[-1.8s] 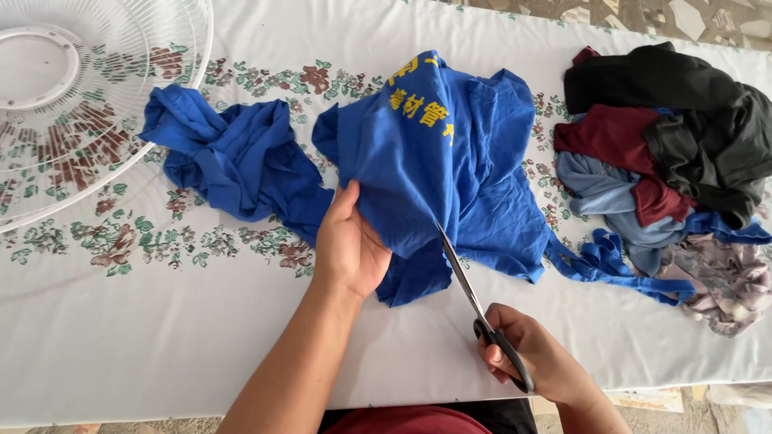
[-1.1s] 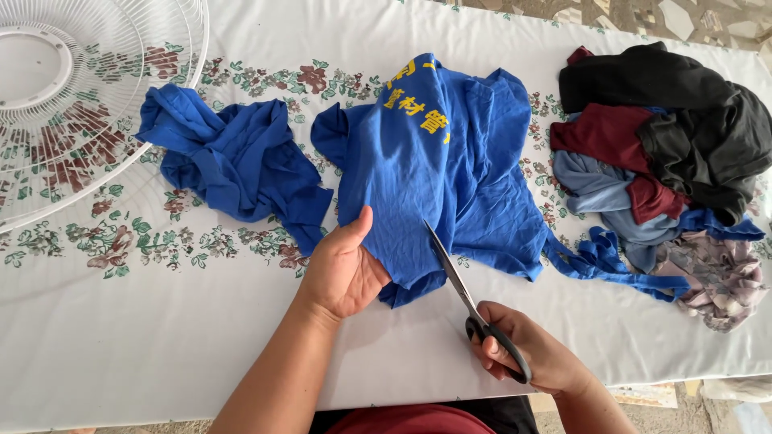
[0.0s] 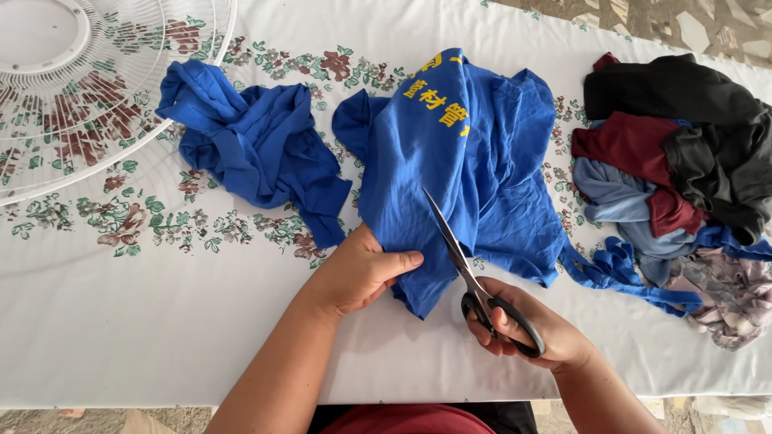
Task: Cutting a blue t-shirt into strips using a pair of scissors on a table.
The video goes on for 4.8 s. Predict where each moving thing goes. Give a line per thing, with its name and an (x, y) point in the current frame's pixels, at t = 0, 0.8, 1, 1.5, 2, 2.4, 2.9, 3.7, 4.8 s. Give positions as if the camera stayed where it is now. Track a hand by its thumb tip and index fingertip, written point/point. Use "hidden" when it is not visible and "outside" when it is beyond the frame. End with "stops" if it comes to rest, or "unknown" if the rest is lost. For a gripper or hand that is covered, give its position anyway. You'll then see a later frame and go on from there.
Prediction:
black-handled scissors: (473, 287) (462, 272) (463, 267) (473, 281) (493, 368) (491, 340) (487, 333) (485, 321) (476, 298)
left hand: (416, 262)/(431, 217) (422, 266)/(444, 234) (424, 268)/(446, 238) (389, 199)/(419, 197) (351, 86)/(390, 92) (384, 175)/(420, 172) (386, 205)/(404, 182) (397, 214)/(427, 198) (416, 232)/(445, 214)
right hand: (501, 310)/(466, 311) (480, 294)/(465, 306) (483, 284)/(460, 294) (491, 314)/(476, 318) (500, 420)/(507, 392) (493, 375)/(498, 365) (490, 358)/(490, 360) (505, 355)/(482, 349) (496, 327)/(470, 334)

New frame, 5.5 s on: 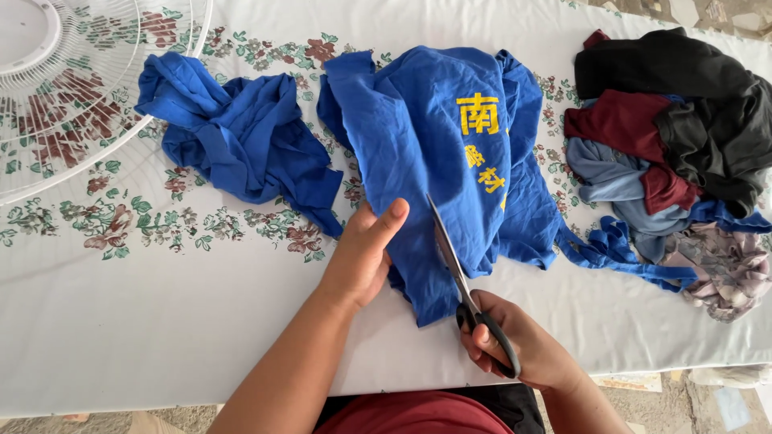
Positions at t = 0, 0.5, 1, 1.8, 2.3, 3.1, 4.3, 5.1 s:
black-handled scissors: (467, 299) (469, 307) (465, 282) (468, 273) (467, 271) (455, 274) (449, 255) (457, 288)
left hand: (400, 208)/(414, 178) (412, 222)/(425, 213) (407, 216)/(421, 214) (421, 256)/(426, 194) (424, 259)/(435, 213) (419, 234)/(416, 209) (417, 211)/(399, 193) (356, 187)/(370, 155)
right hand: (480, 329)/(471, 335) (485, 337)/(468, 343) (481, 308)/(464, 317) (487, 296)/(469, 322) (481, 299)/(474, 318) (469, 294)/(464, 325) (462, 271)/(450, 289) (468, 319)/(462, 328)

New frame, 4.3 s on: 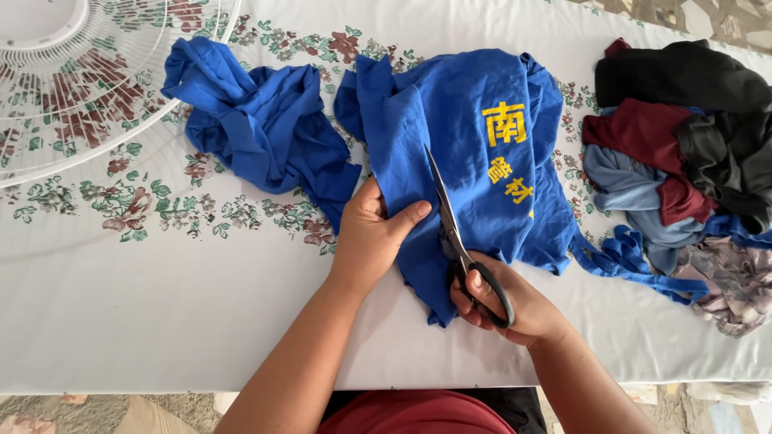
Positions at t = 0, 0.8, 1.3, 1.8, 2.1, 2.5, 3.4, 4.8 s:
black-handled scissors: (461, 253) (467, 287) (465, 294) (470, 291) (467, 278) (463, 274) (459, 289) (467, 271)
blue t-shirt with yellow print: (464, 169) (468, 165) (462, 168) (471, 170) (465, 173) (466, 173) (465, 171) (482, 167)
left hand: (432, 208)/(415, 189) (374, 181)/(388, 150) (401, 189)/(416, 172) (387, 185)/(430, 168) (410, 233)/(413, 197) (414, 239)/(418, 209) (391, 187)/(402, 187) (426, 249)/(425, 199)
right hand: (474, 269)/(459, 287) (479, 317)/(470, 326) (470, 320)/(467, 328) (491, 324)/(468, 330) (490, 308)/(467, 322) (484, 305)/(460, 310) (476, 322)/(459, 321) (513, 309)/(474, 324)

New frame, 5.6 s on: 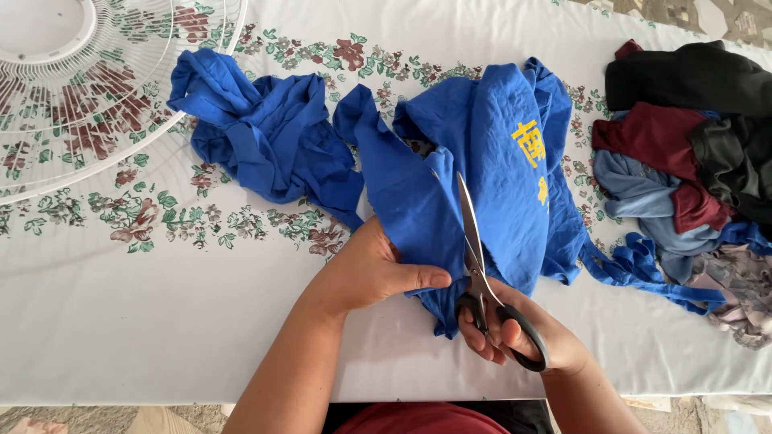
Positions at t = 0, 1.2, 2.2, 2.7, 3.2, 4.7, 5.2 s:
black-handled scissors: (479, 280) (532, 183) (557, 227) (582, 163) (689, 180) (602, 227) (733, 246)
blue t-shirt with yellow print: (501, 175) (491, 148) (495, 177) (442, 168) (493, 160) (557, 170) (521, 165)
blue fabric scrap: (408, 199) (427, 223) (330, 101) (330, 101) (330, 101) hidden hidden
left hand: (440, 283)/(446, 237) (425, 265)/(422, 248) (467, 245)/(478, 223) (422, 163)/(422, 108) (453, 155)/(455, 153) (509, 253)/(571, 212) (188, 181)/(199, 124)
right hand: (516, 328)/(460, 304) (493, 207)/(532, 197) (485, 265)/(504, 246) (522, 198)/(542, 177) (616, 181)/(661, 182) (575, 330)/(531, 283) (645, 299)/(662, 285)

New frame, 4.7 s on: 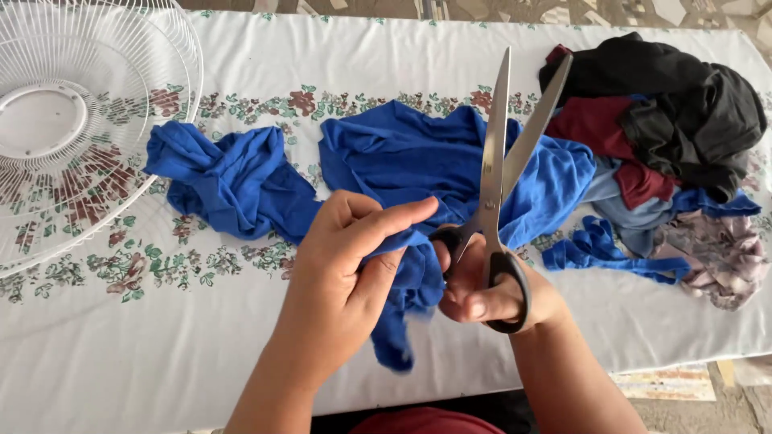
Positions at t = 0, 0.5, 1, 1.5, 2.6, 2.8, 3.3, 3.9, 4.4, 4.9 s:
black-handled scissors: (489, 217) (640, 214) (600, 168) (438, 214) (449, 238) (438, 248) (470, 245) (491, 226) (478, 370) (464, 359)
blue t-shirt with yellow print: (446, 175) (431, 176) (445, 179) (456, 177) (458, 183) stops
left hand: (399, 252)/(429, 208) (141, 237)/(140, 192) (259, 219)/(252, 197) (303, 259)/(294, 241) (306, 279)/(325, 244) (346, 300)/(358, 256) (398, 304)/(405, 307) (401, 308)/(398, 309) (371, 270)/(376, 259) (391, 286)/(393, 283)
right hand: (473, 312)/(446, 278) (580, 279)/(589, 262) (568, 203)/(606, 183) (396, 265)/(419, 233) (437, 306)/(437, 292) (432, 308)/(433, 294) (457, 323)/(452, 291) (452, 269)/(462, 254) (503, 429)/(476, 426) (480, 413)/(460, 404)

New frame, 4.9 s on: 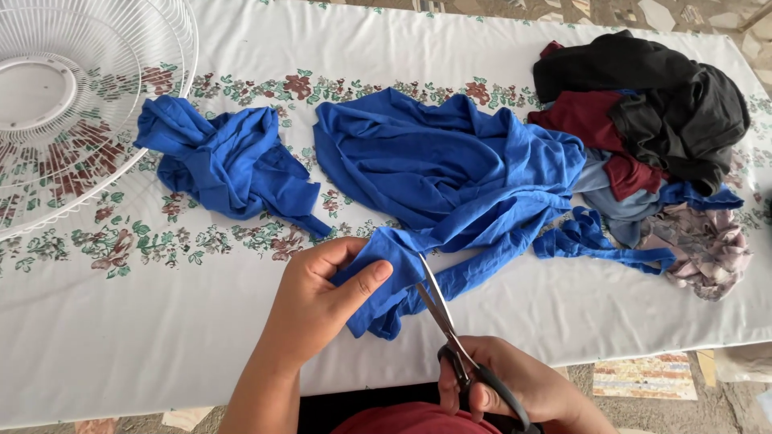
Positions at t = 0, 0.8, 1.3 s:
black-handled scissors: (457, 346) (453, 357) (460, 362)
left hand: (387, 272)/(389, 270) (402, 307)/(412, 229) (407, 295)/(418, 270)
right hand: (472, 396)/(452, 391) (482, 403)/(466, 413) (480, 410)/(474, 413)

